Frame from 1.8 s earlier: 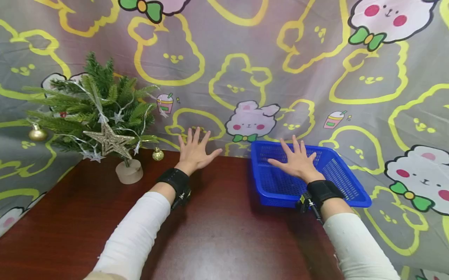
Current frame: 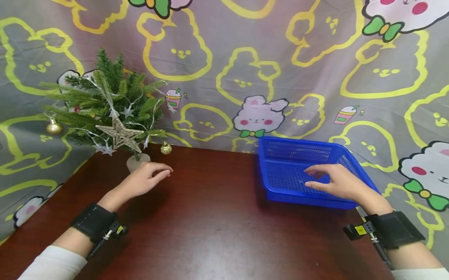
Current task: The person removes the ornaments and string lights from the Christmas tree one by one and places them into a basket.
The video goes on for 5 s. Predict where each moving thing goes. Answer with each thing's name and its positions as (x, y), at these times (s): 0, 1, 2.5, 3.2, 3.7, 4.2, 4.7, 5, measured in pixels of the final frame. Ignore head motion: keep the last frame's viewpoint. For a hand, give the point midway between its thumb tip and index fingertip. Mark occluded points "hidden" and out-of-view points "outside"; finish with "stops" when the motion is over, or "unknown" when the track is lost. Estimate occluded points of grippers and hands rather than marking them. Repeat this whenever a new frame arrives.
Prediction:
small Christmas tree: (114, 107) (113, 107) (136, 110) (162, 113) (177, 115) (192, 116) (201, 116) (206, 117)
glittery gold ball ornament: (166, 149) (166, 149) (182, 157) (207, 164) (221, 165) (236, 168) (246, 167) (250, 168)
gold star ornament: (119, 134) (119, 134) (137, 140) (166, 144) (183, 147) (199, 148) (210, 149) (217, 149)
left hand: (171, 171) (131, 163) (154, 165) (173, 169) (183, 169) (194, 169) (201, 170) (203, 171)
right hand: (305, 180) (329, 198) stops

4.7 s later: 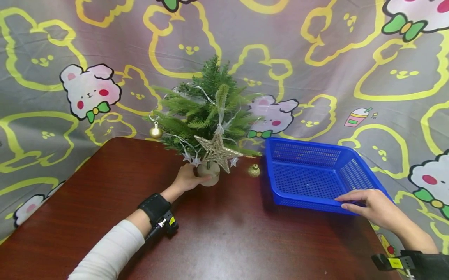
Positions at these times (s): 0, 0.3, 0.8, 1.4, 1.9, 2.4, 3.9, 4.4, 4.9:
glittery gold ball ornament: (254, 170) (259, 171) (262, 171) (262, 171) (262, 171) (262, 171) (271, 174) (278, 169) (280, 168)
gold star ornament: (217, 150) (224, 151) stops
left hand: (206, 171) (209, 172) (210, 171) (195, 163) (150, 119) (147, 83) (168, 90) stops
right hand: (340, 205) (340, 205) (339, 205) (336, 200) (302, 181) (274, 164) (267, 159) (273, 154) (273, 151)

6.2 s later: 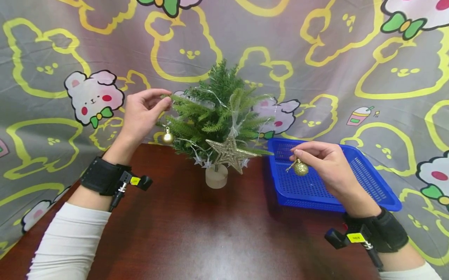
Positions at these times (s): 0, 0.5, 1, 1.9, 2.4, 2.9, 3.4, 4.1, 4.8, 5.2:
glittery gold ball ornament: (301, 169) (309, 167) (313, 170) (320, 179) (318, 184) (304, 186) (304, 193) stops
right hand: (295, 152) (304, 154) (309, 158) (316, 168) (314, 175) (311, 180) (309, 186) (310, 185) (292, 156) (278, 141)

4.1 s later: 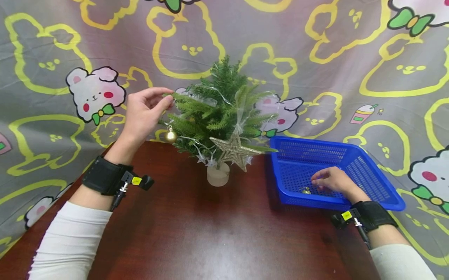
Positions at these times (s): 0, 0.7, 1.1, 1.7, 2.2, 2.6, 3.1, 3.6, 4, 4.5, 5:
gold star ornament: (234, 149) (234, 149) (234, 149) (234, 149) (234, 149) (242, 149) (244, 149) (245, 148) (245, 148) (248, 144) (255, 140)
right hand: (313, 184) (295, 155) (281, 140) (261, 124) (250, 117) (247, 119) (255, 114) (255, 110) (256, 111) (261, 101) (263, 89)

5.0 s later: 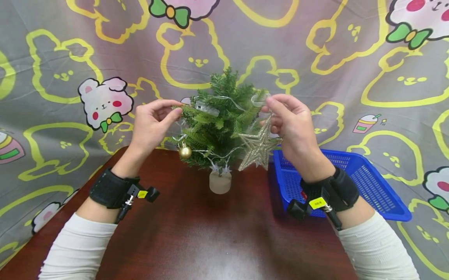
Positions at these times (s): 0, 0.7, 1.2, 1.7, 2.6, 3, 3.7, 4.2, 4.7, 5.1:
gold star ornament: (260, 145) (264, 133) (265, 131) (268, 128) (271, 129) (276, 132) (286, 141) (300, 150) (310, 160) (313, 167)
right hand: (267, 99) (268, 83) (271, 82) (273, 79) (269, 78) (275, 84) (289, 94) (302, 107) (316, 121) (321, 134)

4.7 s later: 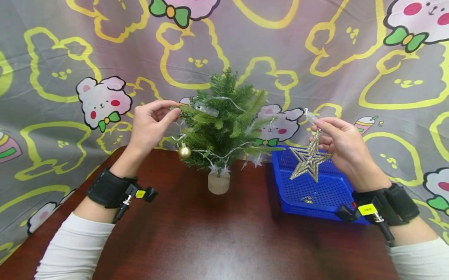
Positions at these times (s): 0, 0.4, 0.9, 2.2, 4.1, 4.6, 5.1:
gold star ornament: (309, 160) (312, 168) (319, 175) (323, 191) hidden (321, 199) (321, 199)
right hand: (315, 122) (320, 135) (329, 146) (333, 169) unknown

